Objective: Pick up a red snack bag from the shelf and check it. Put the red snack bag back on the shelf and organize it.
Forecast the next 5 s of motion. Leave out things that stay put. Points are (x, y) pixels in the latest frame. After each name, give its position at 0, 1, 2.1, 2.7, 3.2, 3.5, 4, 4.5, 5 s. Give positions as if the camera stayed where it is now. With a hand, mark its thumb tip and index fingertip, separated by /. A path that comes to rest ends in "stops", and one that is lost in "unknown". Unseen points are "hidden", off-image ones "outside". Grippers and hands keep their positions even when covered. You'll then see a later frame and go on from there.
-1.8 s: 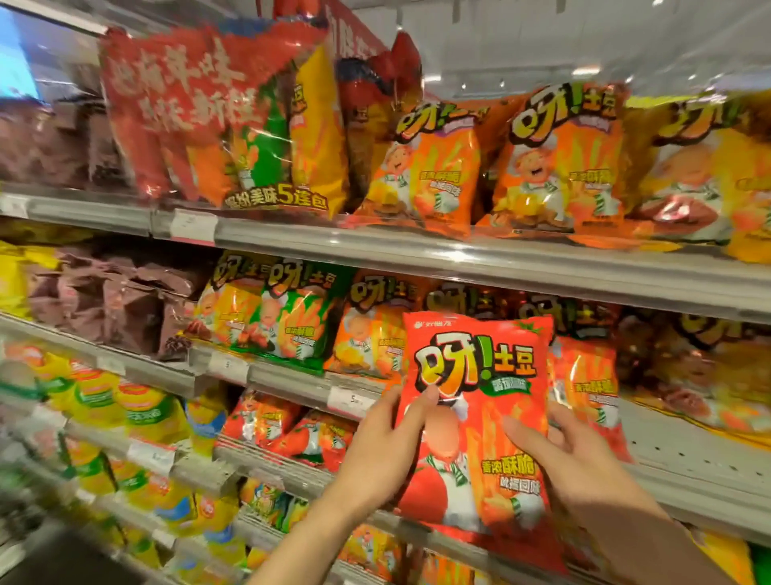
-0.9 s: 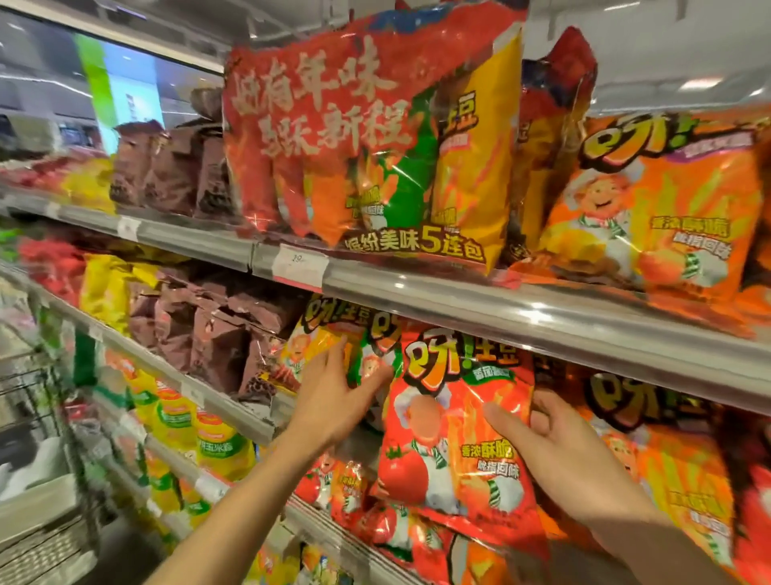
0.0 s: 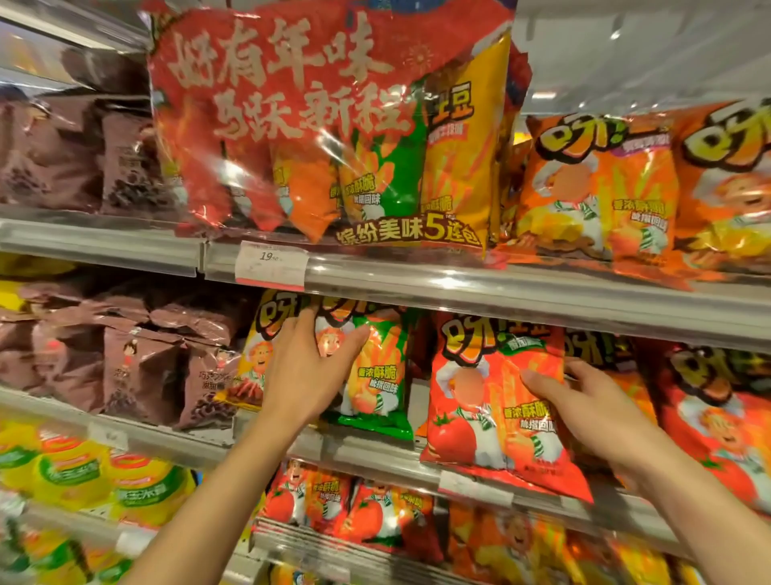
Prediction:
red tomato snack bag: (500, 404) (391, 367) (391, 366) (368, 367) (368, 367) hidden hidden hidden hidden
green snack bag: (365, 365) (290, 402) (304, 403) (473, 448) (678, 509) outside outside outside outside
left hand: (367, 326)/(326, 312) (259, 407)/(213, 364) (276, 423)/(223, 374) (508, 494)/(448, 405) outside/(739, 440) outside outside outside outside
right hand: (520, 371)/(522, 375) (409, 356)/(438, 356) (359, 376)/(385, 328) (529, 422)/(538, 406) outside outside outside outside outside

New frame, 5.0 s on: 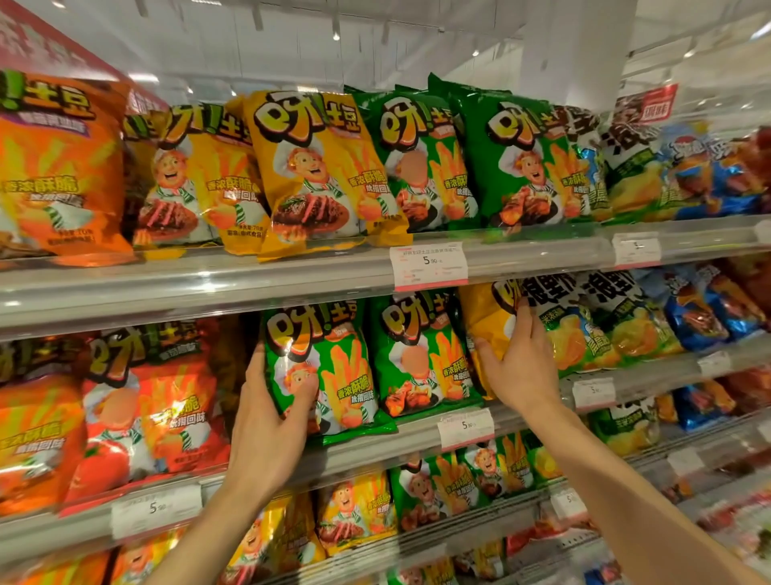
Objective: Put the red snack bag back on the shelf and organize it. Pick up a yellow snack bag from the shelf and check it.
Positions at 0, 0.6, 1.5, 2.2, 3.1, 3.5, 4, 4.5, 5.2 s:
green snack bag: (323, 370) (332, 374) (404, 394) (516, 346) (504, 337) (501, 335) (522, 331) (532, 332) (502, 340)
yellow snack bag: (494, 323) (492, 325) (518, 326) (589, 344) (570, 331) (568, 330) (590, 324) (586, 322) (589, 331)
left hand: (311, 374)/(259, 339) (319, 378)/(267, 339) (399, 417)/(350, 354) (513, 354)/(452, 305) (517, 352)/(467, 303) (517, 393)/(498, 321) (523, 377)/(513, 323) (536, 379)/(521, 324) (571, 314)/(524, 316)
right hand: (480, 339)/(525, 302) (481, 333)/(517, 301) (515, 353)/(551, 303) (579, 395)/(634, 356) (558, 382)/(607, 345) (562, 373)/(606, 335) (605, 360)/(636, 320) (606, 360)/(627, 322) (608, 377)/(630, 333)

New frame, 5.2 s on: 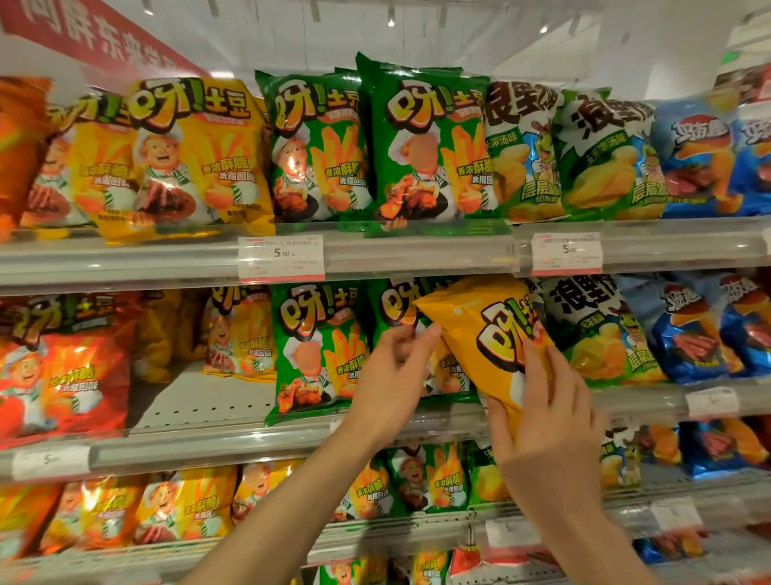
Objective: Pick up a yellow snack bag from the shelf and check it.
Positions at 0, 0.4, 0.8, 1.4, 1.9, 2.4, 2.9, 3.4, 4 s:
yellow snack bag: (496, 344) (441, 368) (380, 415) (165, 416) (119, 368) (131, 358) (142, 359) (134, 355) (92, 358)
left hand: (438, 323)/(417, 321) (420, 329)/(407, 324) (347, 344)/(344, 342) (159, 340)/(176, 334) (129, 406)/(100, 332) (168, 390)/(137, 332) (177, 396)/(149, 339) (168, 388)/(154, 338) (64, 403)/(65, 364)
right hand: (497, 399)/(535, 351) (442, 434)/(486, 370) (424, 380)/(457, 326) (220, 369)/(261, 352) (207, 307)/(240, 322) (204, 367)/(225, 318) (288, 395)/(288, 346) (226, 382)/(236, 329) (139, 401)/(159, 342)

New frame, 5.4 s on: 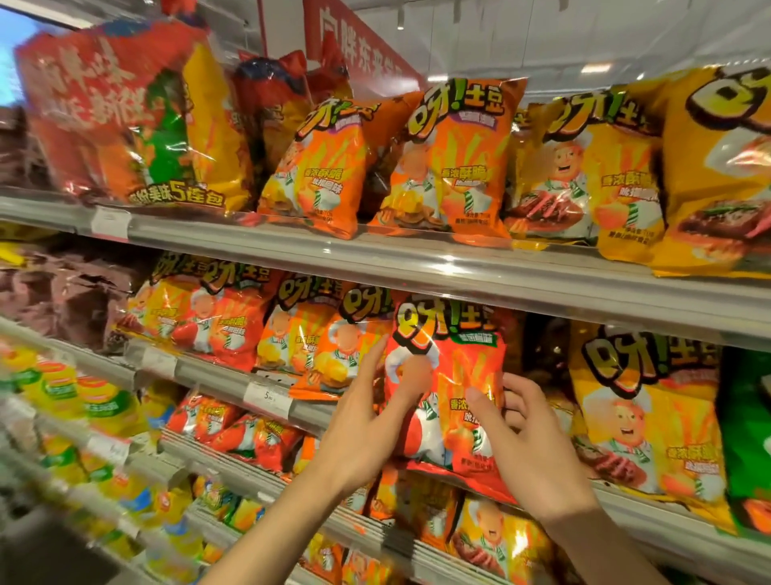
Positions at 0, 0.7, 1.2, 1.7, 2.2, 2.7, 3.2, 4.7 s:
red tomato snack bag: (448, 392) (254, 367) (229, 337) (227, 333) (222, 329) (225, 329) (225, 325) (224, 306)
yellow snack bag: (163, 296) (163, 296) (163, 296) (155, 298) (149, 294) (117, 288) (65, 287) (55, 290)
left hand: (420, 368)/(390, 324) (178, 347)/(187, 301) (156, 301)/(135, 278) (157, 300)/(132, 275) (144, 289)/(138, 269) (107, 275)/(114, 264) (58, 279)/(62, 266) (51, 295)/(47, 280)
right hand: (472, 389)/(491, 369) (216, 364)/(261, 351) (191, 329)/(216, 317) (188, 307)/(229, 297) (164, 301)/(206, 290) (154, 301)/(198, 291) (145, 300)/(189, 289) (112, 317)/(141, 279)

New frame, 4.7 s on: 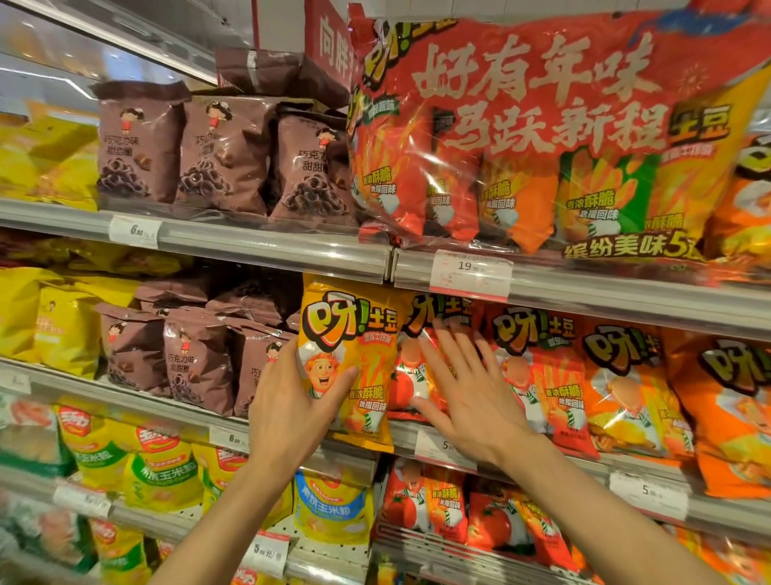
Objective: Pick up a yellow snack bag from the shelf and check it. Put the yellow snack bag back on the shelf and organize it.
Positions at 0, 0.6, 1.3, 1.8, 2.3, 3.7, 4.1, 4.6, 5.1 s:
red tomato snack bag: (431, 356) (430, 357) (448, 356) (408, 361) stops
yellow snack bag: (347, 359) (346, 360) (373, 374) (477, 421) (617, 465) outside outside outside outside
left hand: (354, 369)/(316, 343) (352, 368)/(312, 342) (373, 388)/(331, 357) (476, 442)/(430, 382) (622, 494)/(566, 418) outside outside outside outside
right hand: (414, 392)/(425, 337) (406, 392)/(424, 339) (434, 372)/(450, 332) (513, 386)/(516, 404) (690, 431)/(706, 422) outside outside outside outside

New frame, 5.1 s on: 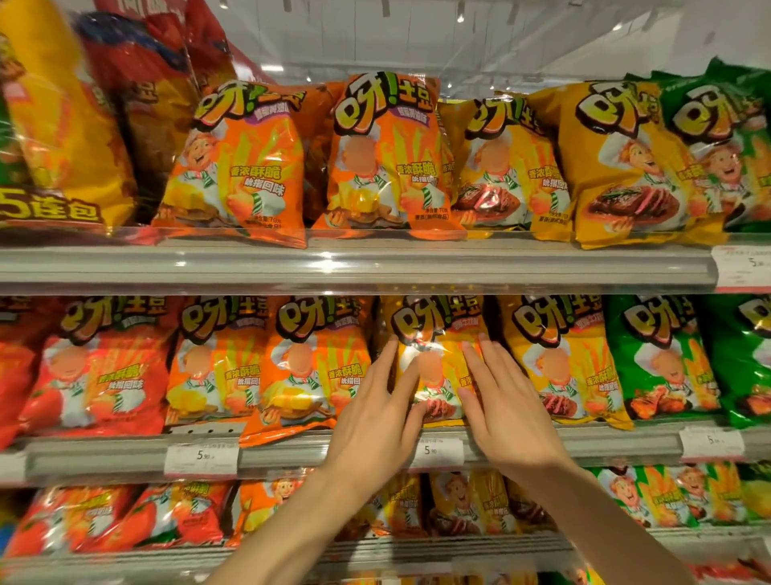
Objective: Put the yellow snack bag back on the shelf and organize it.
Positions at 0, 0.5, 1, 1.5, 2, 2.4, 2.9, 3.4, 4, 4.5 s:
left hand: (426, 401)/(421, 353) (291, 396)/(296, 377) (22, 383)/(37, 360) outside outside outside outside (133, 394)/(141, 344) (127, 387)/(130, 340) (209, 370)/(216, 327)
right hand: (463, 382)/(467, 338) (375, 384)/(384, 363) (135, 391)/(160, 376) (21, 394)/(85, 338) (26, 397)/(80, 338) (24, 398)/(74, 338) (28, 382)/(75, 326) (153, 382)/(203, 343) (148, 380)/(195, 339) (258, 352)/(299, 328)

